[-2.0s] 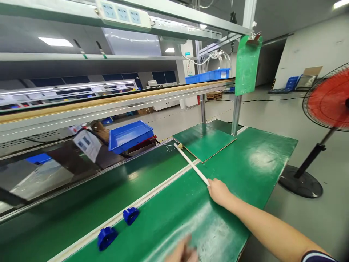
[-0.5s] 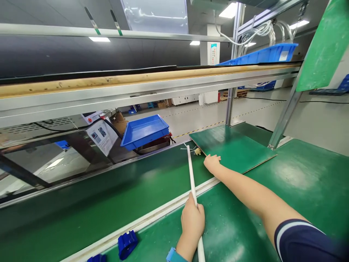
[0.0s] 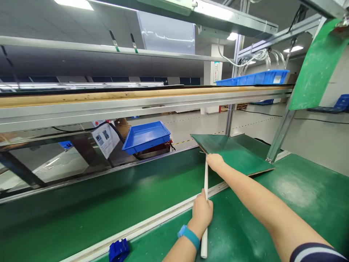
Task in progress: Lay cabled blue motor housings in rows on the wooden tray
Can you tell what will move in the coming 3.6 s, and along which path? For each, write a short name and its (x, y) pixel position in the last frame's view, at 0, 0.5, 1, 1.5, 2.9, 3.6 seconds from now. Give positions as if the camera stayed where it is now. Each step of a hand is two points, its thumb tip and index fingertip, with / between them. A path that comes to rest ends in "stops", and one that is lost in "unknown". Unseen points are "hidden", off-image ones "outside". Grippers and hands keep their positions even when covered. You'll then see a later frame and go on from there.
white plastic tube: (206, 200) (197, 196) (200, 188) (199, 180) stops
green square board: (230, 154) (225, 157) (216, 155) (192, 160) stops
left hand: (205, 202)/(202, 190) (196, 205)/(190, 194) (196, 197)/(194, 188) outside unknown
right hand: (214, 162)/(210, 159) (211, 167)/(211, 168) (213, 171)/(213, 172) outside unknown

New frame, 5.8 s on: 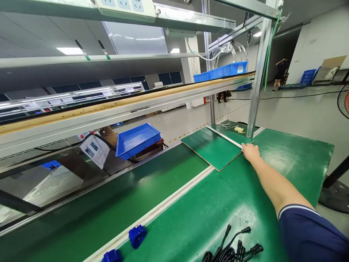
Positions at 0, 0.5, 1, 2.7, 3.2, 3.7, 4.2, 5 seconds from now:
white plastic tube: (230, 140) (240, 134) stops
bundle of black cables with stators: (229, 252) (229, 252) outside (214, 208) (220, 210) stops
red stator with black cable: hidden hidden hidden hidden hidden (190, 215) (178, 240) outside
right hand: (242, 149)/(242, 146) (238, 159)/(239, 156) outside (203, 237)/(203, 216) (231, 251)/(235, 244) (181, 222)/(189, 219) (200, 192)/(202, 188) outside

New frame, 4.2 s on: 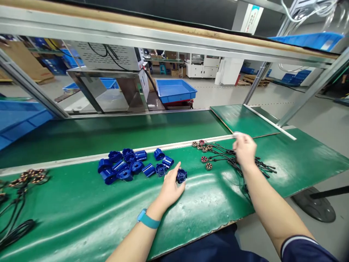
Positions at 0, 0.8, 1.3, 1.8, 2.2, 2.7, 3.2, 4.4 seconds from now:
red stator with black cable: (199, 162) (180, 177) (182, 177) (182, 179) (181, 180) (181, 178) (178, 178) (179, 181)
left hand: (184, 181)/(181, 165) (176, 183)/(178, 174) (180, 184)/(182, 171) (182, 187)/(181, 174) (181, 187)/(180, 176) stops
right hand: (237, 133)/(235, 135) (177, 183)/(178, 176) (183, 182)/(180, 175) (182, 184)/(180, 176) (180, 185)/(182, 179) (187, 187)/(181, 174) (189, 178)/(188, 176) (187, 179)/(187, 179)

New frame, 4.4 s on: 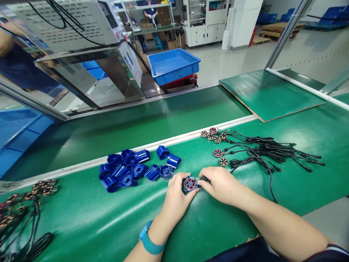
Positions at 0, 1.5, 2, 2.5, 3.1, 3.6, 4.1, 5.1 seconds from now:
blue motor housing: (189, 184) hidden (190, 181) (192, 183) (193, 182) (193, 182) (194, 182) (197, 186)
red stator with black cable: (190, 183) hidden (190, 182) (192, 182) (192, 182) (194, 181) (194, 181) (198, 186)
left hand: (196, 188)/(189, 177) (200, 191)/(182, 161) (199, 191)/(190, 175) (198, 188)/(194, 176) (198, 188)/(193, 176) (198, 188)/(196, 179) (198, 189)/(197, 176) (198, 194)/(197, 179)

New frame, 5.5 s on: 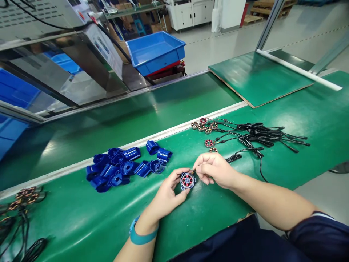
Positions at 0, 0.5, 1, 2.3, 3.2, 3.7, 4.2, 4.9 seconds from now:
blue motor housing: (187, 181) (186, 183) (187, 188) (187, 193) (187, 195) (188, 191) (189, 187) (186, 159)
red stator with black cable: (187, 180) (186, 182) (188, 187) (189, 190) (190, 192) (190, 189) (189, 186) (187, 158)
left hand: (189, 189)/(189, 172) (188, 191)/(188, 171) (188, 197)/(188, 176) (188, 206)/(191, 184) (187, 206)/(192, 174) (187, 200)/(188, 165) (186, 193)/(184, 161) (178, 175)/(171, 158)
right hand: (198, 170)/(197, 170) (203, 175)/(196, 171) (196, 180)/(187, 181) (191, 201)/(182, 190) (192, 205)/(180, 190) (192, 195)/(185, 190) (192, 201)/(184, 183) (185, 163)/(184, 158)

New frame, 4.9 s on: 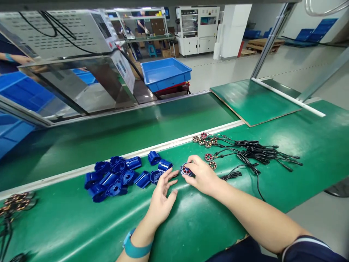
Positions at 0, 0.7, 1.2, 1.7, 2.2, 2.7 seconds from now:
blue motor housing: (186, 171) (182, 190) (188, 206) stops
red stator with black cable: (187, 170) (183, 189) (188, 205) (189, 208) stops
left hand: (177, 187)/(172, 169) (184, 195)/(181, 177) (192, 213)/(187, 199) (195, 215)/(189, 203) stops
right hand: (184, 175)/(184, 170) (191, 197)/(196, 197) (195, 199)/(192, 200) (196, 212)/(194, 210) (196, 212)/(194, 211) (196, 213)/(191, 213)

